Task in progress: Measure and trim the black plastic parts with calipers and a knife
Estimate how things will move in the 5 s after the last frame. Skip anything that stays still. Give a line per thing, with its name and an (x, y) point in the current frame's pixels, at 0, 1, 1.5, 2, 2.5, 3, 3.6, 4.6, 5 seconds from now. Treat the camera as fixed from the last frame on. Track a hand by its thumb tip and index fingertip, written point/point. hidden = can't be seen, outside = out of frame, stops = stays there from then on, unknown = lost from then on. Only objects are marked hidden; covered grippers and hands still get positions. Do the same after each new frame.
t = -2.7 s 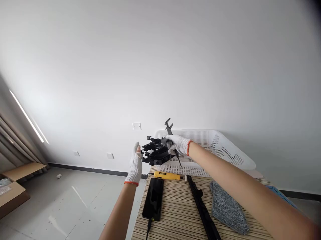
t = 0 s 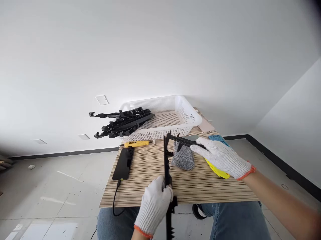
long black plastic bracket: (168, 187) (162, 186) (163, 182) (162, 181) (162, 181) (161, 182) (158, 173) stops
black calipers: (185, 141) (176, 130) (177, 130) (176, 129) (174, 129) (166, 136) (170, 125) (173, 135) (173, 135)
left hand: (167, 187)/(166, 193) (167, 181)/(163, 185) (168, 181)/(165, 184) (167, 180)/(165, 184) (166, 180)/(165, 183) (166, 181)/(165, 185) (165, 182)/(168, 175) stops
right hand: (193, 146)/(197, 152) (188, 132)/(190, 136) (186, 132)/(187, 129) (184, 132)/(187, 128) (182, 132)/(184, 129) (165, 149)/(167, 146) (166, 131)/(173, 135) (184, 136)/(184, 132) (182, 136)/(184, 135)

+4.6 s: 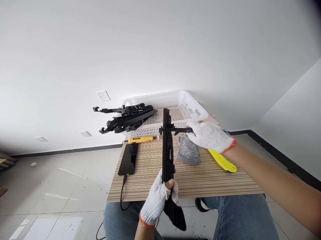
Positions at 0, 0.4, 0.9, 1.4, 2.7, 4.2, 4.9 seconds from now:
long black plastic bracket: (168, 167) (168, 167) (168, 166) (168, 166) (168, 169) (167, 146) (167, 145)
black calipers: (179, 130) (178, 130) (179, 130) (177, 147) (185, 133) (180, 156) (180, 155)
left hand: (174, 177)/(173, 170) (173, 176)/(173, 169) (173, 176)/(173, 171) (174, 175)/(175, 174) (177, 187)/(178, 177) (184, 174)/(178, 171) (192, 193)/(182, 173)
right hand: (189, 131)/(190, 127) (188, 131)/(189, 130) (184, 135)/(184, 124) (190, 148)/(185, 141) (185, 140)/(189, 145) (188, 155)/(187, 153) (186, 156)/(192, 155)

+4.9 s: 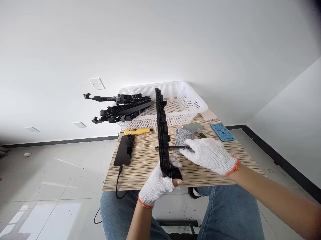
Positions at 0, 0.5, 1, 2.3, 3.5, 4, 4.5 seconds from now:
long black plastic bracket: (163, 137) (162, 131) (162, 131) (163, 131) (150, 124) (153, 125) (154, 123)
yellow utility knife: (203, 136) (203, 136) (203, 136) (203, 136) (197, 156) stops
left hand: (186, 183)/(178, 164) (179, 167)/(176, 163) (179, 167)/(175, 164) (178, 168)/(170, 159) (159, 146)/(163, 148) stops
right hand: (182, 148)/(188, 147) (185, 151)/(184, 150) (184, 151)/(188, 153) (182, 139)/(183, 131) (190, 170)/(186, 164) (192, 166)/(190, 160) (194, 168)/(194, 161)

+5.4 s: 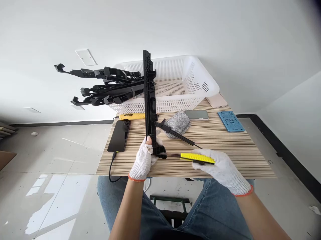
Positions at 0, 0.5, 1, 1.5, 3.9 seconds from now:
long black plastic bracket: (150, 108) (151, 109) (147, 119) (150, 126) (160, 133)
yellow utility knife: (194, 157) (193, 161) (198, 151) (198, 151) (196, 155)
left hand: (155, 134)/(158, 137) (154, 134)/(159, 136) (152, 135)/(165, 141) (159, 139)/(169, 151) (155, 141)/(172, 154)
right hand: (190, 161)/(187, 151) (190, 164)/(186, 153) (194, 159)/(191, 149) (194, 159)/(192, 149) (197, 159)/(194, 154)

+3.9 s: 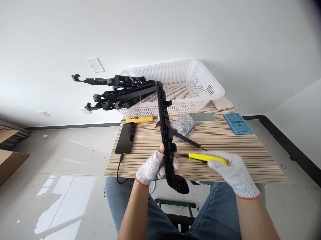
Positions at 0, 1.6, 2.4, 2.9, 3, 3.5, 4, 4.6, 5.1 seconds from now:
long black plastic bracket: (167, 135) (165, 144) (168, 149) (170, 145) stops
yellow utility knife: (204, 158) (213, 154) (201, 162) (207, 160) (203, 162) (202, 161) (203, 154) (206, 152) (202, 158)
right hand: (205, 162)/(201, 157) (219, 153)/(216, 155) (200, 164)/(198, 161) (202, 161)/(202, 157) (202, 163)/(201, 158) (203, 161)/(201, 157) (204, 156)/(204, 155) (204, 154)/(206, 153) (202, 158)/(200, 157)

